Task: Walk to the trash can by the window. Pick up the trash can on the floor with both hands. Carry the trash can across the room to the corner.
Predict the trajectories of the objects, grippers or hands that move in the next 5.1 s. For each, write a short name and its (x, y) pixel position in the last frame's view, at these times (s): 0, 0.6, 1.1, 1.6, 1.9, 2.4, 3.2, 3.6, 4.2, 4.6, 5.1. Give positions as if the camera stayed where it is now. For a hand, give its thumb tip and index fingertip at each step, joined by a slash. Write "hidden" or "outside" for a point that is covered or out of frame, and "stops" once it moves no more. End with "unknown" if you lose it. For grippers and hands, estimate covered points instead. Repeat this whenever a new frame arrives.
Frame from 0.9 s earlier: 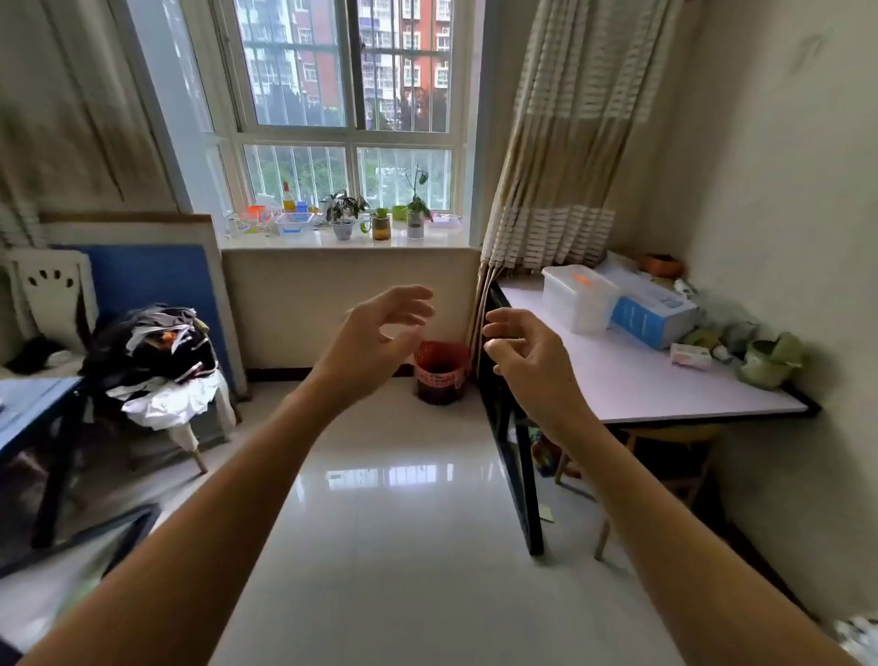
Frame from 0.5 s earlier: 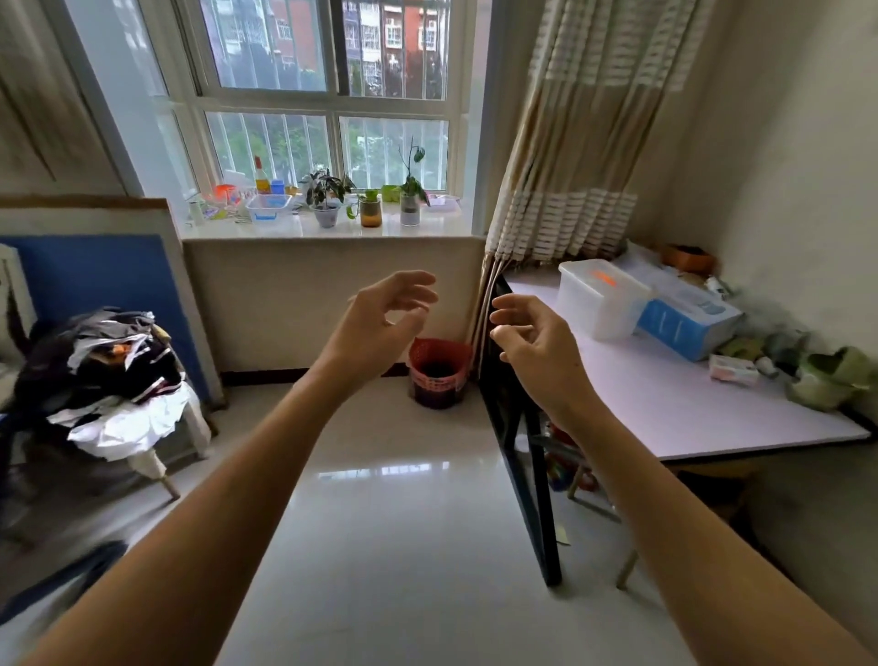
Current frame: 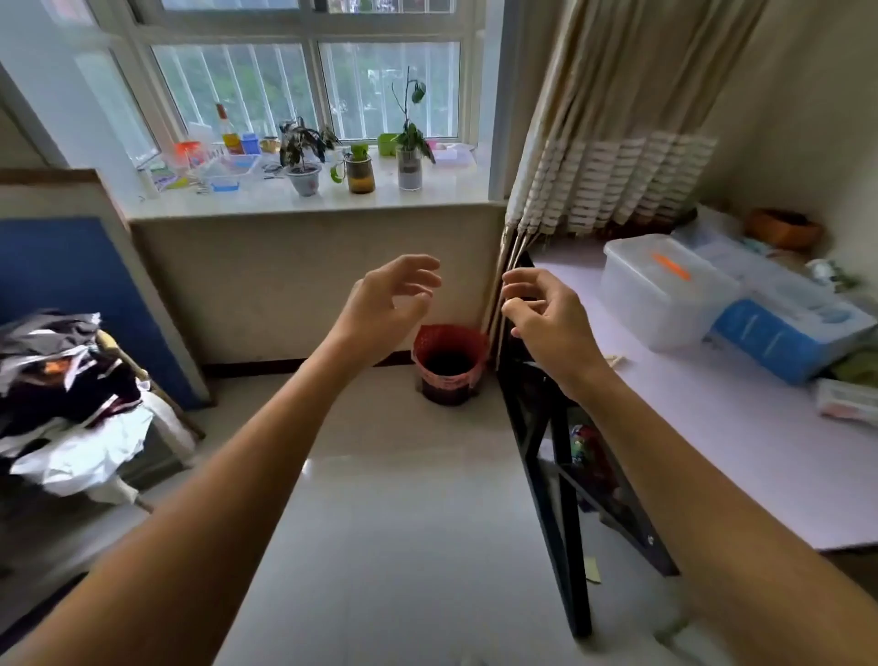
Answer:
red perforated plastic trash can: (449, 364) (449, 364) (449, 364) (449, 364) (448, 364) (443, 362) (351, 299) (247, 352) outside outside hidden
left hand: (425, 295)/(436, 264) (424, 229)/(430, 217) (435, 245)/(441, 238) (435, 307)/(432, 306) (425, 332)/(416, 324) (425, 329)/(419, 319) (314, 263)/(302, 247) (187, 339)/(150, 310) outside unknown
right hand: (506, 299)/(499, 276) (472, 234)/(470, 225) (476, 253)/(476, 251) (467, 316)/(477, 316) (477, 341)/(482, 341) (471, 335)/(470, 334) (378, 242)/(368, 244) (262, 264)/(247, 267) outside outside unknown

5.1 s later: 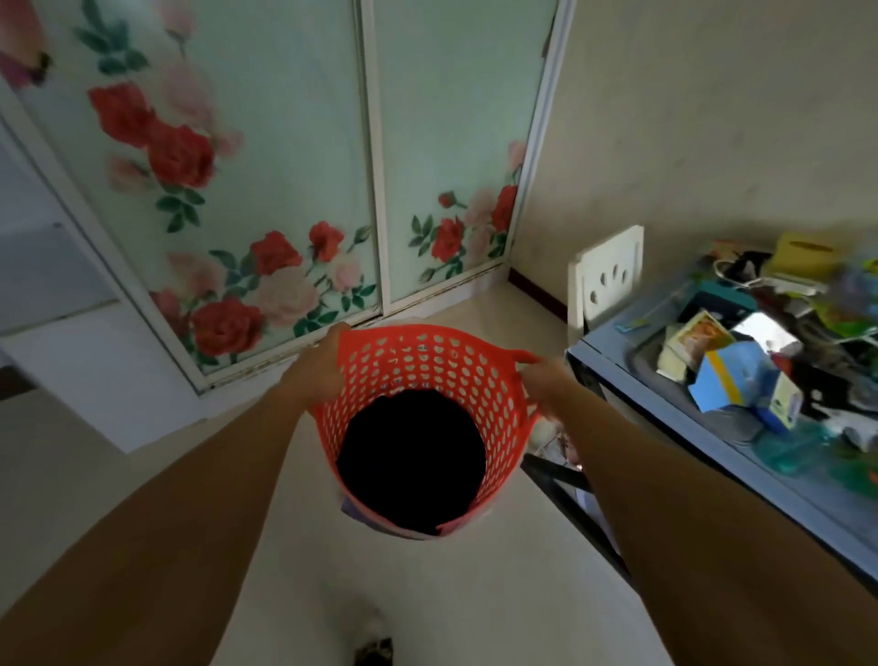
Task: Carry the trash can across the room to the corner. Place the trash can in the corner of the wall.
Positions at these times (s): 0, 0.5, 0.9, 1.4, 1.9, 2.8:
red perforated plastic trash can: (418, 433) (438, 295) (465, 233) (485, 202) (511, 203) (518, 270)
left hand: (350, 369)/(346, 321) (397, 239)/(401, 213) (443, 186)/(442, 169) (466, 165)/(472, 153) (492, 177)/(504, 166) (509, 252)/(515, 240)
right hand: (508, 370)/(498, 360) (505, 251)/(502, 253) (517, 197)/(516, 207) (531, 181)/(534, 192) (551, 190)/(549, 196) (542, 270)/(542, 270)

